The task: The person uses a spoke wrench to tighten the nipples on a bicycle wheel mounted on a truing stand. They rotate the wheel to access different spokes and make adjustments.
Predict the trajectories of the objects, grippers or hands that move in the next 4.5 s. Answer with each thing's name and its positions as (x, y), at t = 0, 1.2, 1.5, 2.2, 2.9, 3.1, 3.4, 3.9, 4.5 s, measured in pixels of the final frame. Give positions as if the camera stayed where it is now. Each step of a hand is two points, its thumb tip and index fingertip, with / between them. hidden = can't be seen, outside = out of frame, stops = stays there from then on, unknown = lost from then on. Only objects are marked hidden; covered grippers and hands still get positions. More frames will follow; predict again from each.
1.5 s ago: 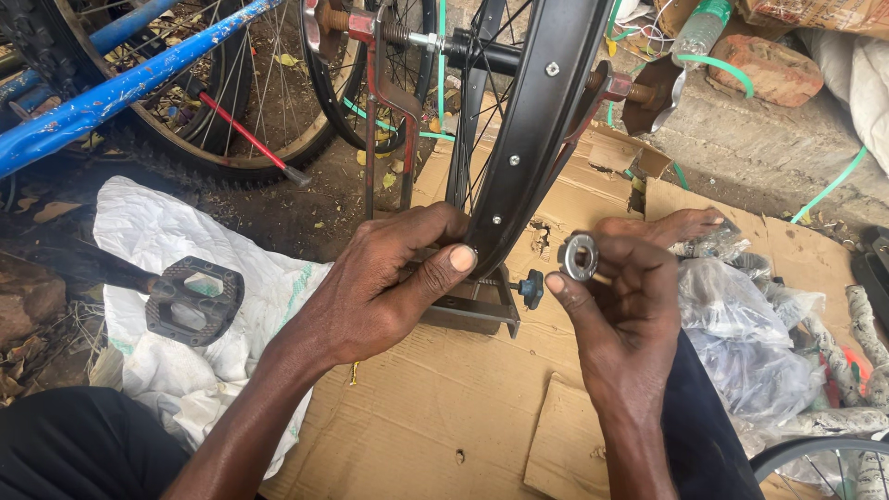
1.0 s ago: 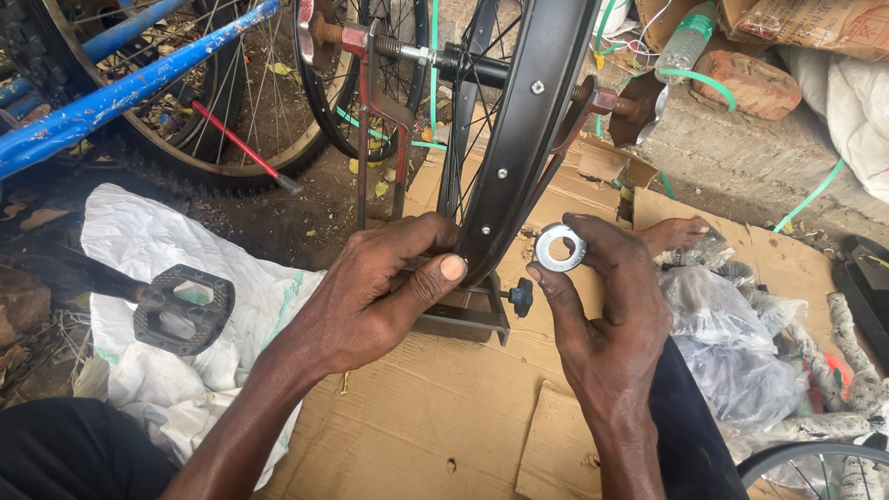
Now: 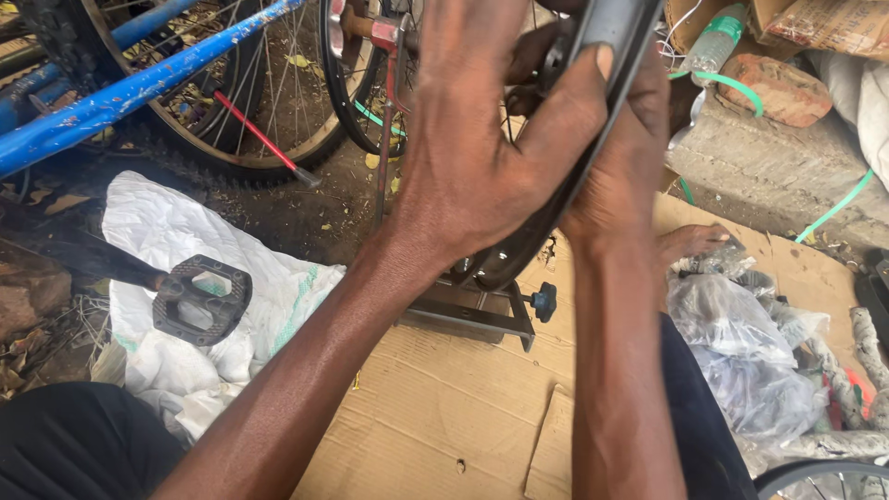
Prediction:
round metal spoke wrench: (554, 60) (552, 64) (551, 65) (552, 53) hidden hidden hidden (537, 83) hidden
left hand: (583, 77)/outside (530, 201)/(512, 143) (554, 122)/(551, 30) (569, 78)/(569, 4) outside/(581, 76) outside (543, 187)/(530, 100) (577, 82)/outside (534, 79)/(581, 71)
right hand: (591, 49)/(584, 25) (600, 65)/(628, 71) (561, 101)/(580, 74) (555, 79)/(609, 15) (538, 106)/(592, 100) (537, 82)/(586, 75) (603, 72)/(646, 51) (600, 98)/(595, 60) (563, 99)/(594, 63)

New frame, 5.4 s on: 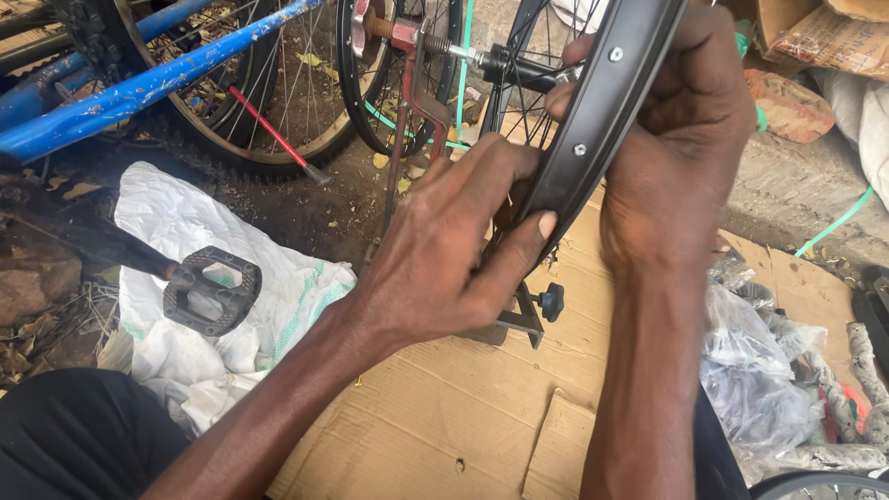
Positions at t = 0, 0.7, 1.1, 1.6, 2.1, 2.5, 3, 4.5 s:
left hand: (541, 218)/(540, 181) (550, 189)/(534, 54) (539, 198)/(539, 31) (577, 136)/(588, 26) (594, 98)/outside (598, 79)/outside (584, 79)/(590, 53) (600, 98)/(598, 1)
right hand: (578, 71)/(619, 43) (613, 39)/outside (602, 42)/(631, 20) (610, 101)/(640, 60) (597, 69)/(596, 58) (603, 63)/(613, 37) (571, 54)/(614, 69) (597, 106)/(593, 91)

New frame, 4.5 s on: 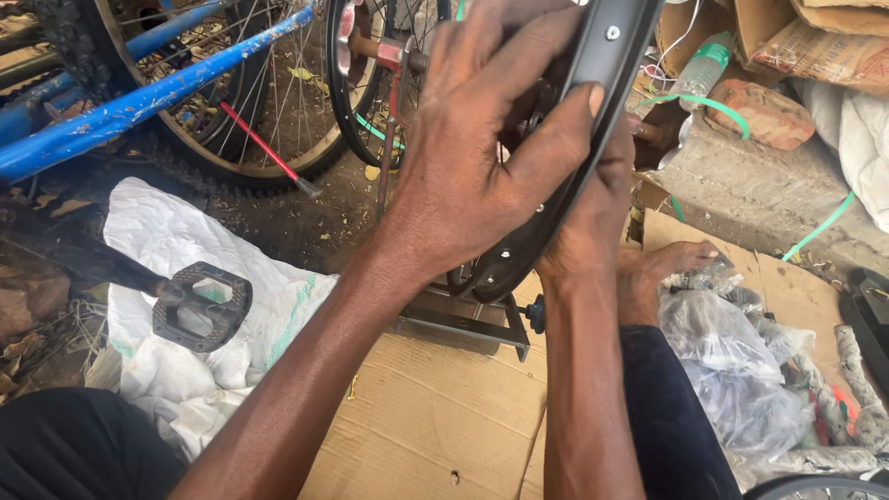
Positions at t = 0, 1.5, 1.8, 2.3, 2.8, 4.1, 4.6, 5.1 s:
round metal spoke wrench: hidden (554, 64) (563, 34) (553, 63) (545, 86) hidden hidden (552, 86)
left hand: (581, 114)/(575, 22) (527, 219)/(534, 189) (541, 194)/(564, 146) (585, 109)/(565, 10) (595, 72)/(590, 28) (534, 214)/(514, 169) (584, 142)/(572, 122) (583, 110)/(560, 7)
right hand: (581, 119)/(577, 105) (569, 96)/(594, 48) (567, 73)/(597, 21) (558, 135)/(616, 82) (580, 85)/(620, 36) (575, 88)/(599, 49) (589, 118)/(611, 82) (606, 109)/(580, 108)

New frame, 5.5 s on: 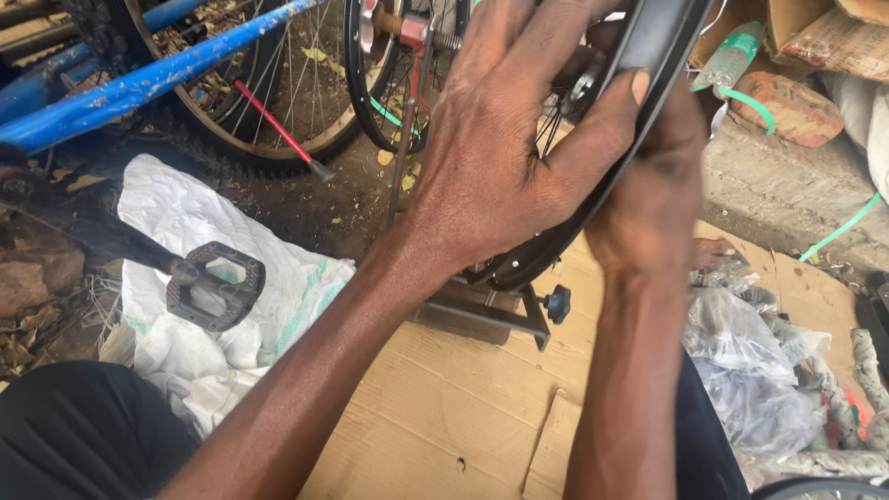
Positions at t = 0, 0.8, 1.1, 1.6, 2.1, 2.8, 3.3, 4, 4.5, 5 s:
round metal spoke wrench: (583, 86) (689, 98) (734, 104) (710, 52) (699, 61) stops
black spoked bicycle wheel without tire: (590, 139) (590, 131) (589, 147) (573, 154) stops
left hand: (605, 98)/(596, 12) (580, 38)/(580, 24) (633, 93)/outside (481, 190)/(468, 228) (538, 230)/(505, 212) (546, 244)/(514, 224) (544, 244)/(514, 227) (543, 243)/(513, 233) (541, 247)/(510, 238) (523, 261)/(492, 266)
right hand: (610, 79)/(617, 42) (584, 124)/(620, 119) (680, 114)/(703, 117) (688, 68)/(704, 57) (691, 70)/(712, 56) (691, 72)/(709, 54) (690, 76)/(703, 64) (688, 66)/(704, 48) (695, 72)/(703, 58) (693, 73)/(701, 60)

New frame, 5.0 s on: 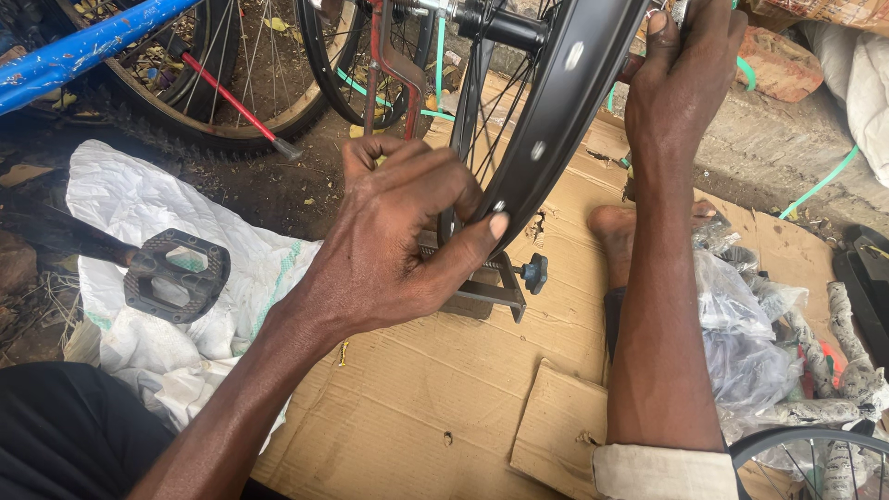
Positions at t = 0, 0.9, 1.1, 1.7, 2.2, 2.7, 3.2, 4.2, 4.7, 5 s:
round metal spoke wrench: (676, 10) (676, 12) (676, 12) (676, 9) (647, 103) (549, 196) (530, 59) (537, 52) (529, 90) (534, 71)
black spoked bicycle wheel without tire: (539, 122) (539, 123) (541, 123) (545, 118) (549, 89) (550, 88) (560, 90) (560, 97) (567, 95) (546, 102)
left hand: (493, 232)/(462, 239) (489, 228)/(470, 209) (503, 225)/(491, 207) (504, 196)/(516, 152) (491, 221)/(511, 173) (490, 221)/(510, 163) (557, 91)/outside (575, 60)/(553, 2) (520, 45)/(534, 116) outside/(551, 90)
right hand: (670, 24)/(678, 9) (663, 29)/(675, 13) (671, 16)/(679, 5) (660, 25)/(674, 35) (631, 125)/(622, 119) (527, 206)/(561, 163) (567, 67)/(546, 87) (544, 61)/(583, 52) (536, 74)/(570, 87) (534, 77)/(570, 101)

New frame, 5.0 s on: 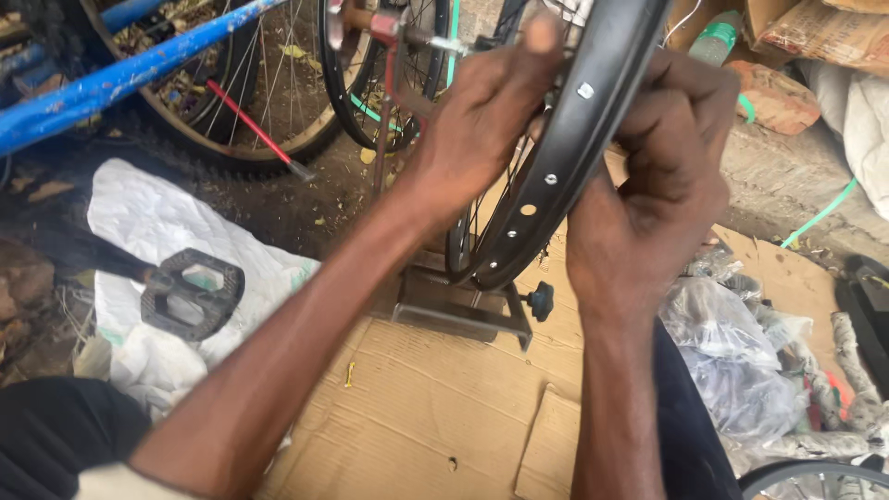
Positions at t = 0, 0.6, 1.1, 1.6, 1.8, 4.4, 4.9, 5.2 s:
round metal spoke wrench: (548, 109) (557, 75) (564, 52) hidden hidden (558, 63) (565, 69) (760, 66)
left hand: (553, 41)/(562, 126) (505, 232)/(509, 165) (592, 84)/(578, 15) (596, 69)/outside (599, 66)/outside unknown
right hand: (549, 117)/(583, 139) (606, 92)/(640, 71) (602, 73)/(602, 46) (581, 35)/(613, 71) (571, 54)/(611, 76) (572, 102)/(592, 89) (581, 117)/(581, 101) (729, 88)/(708, 90)

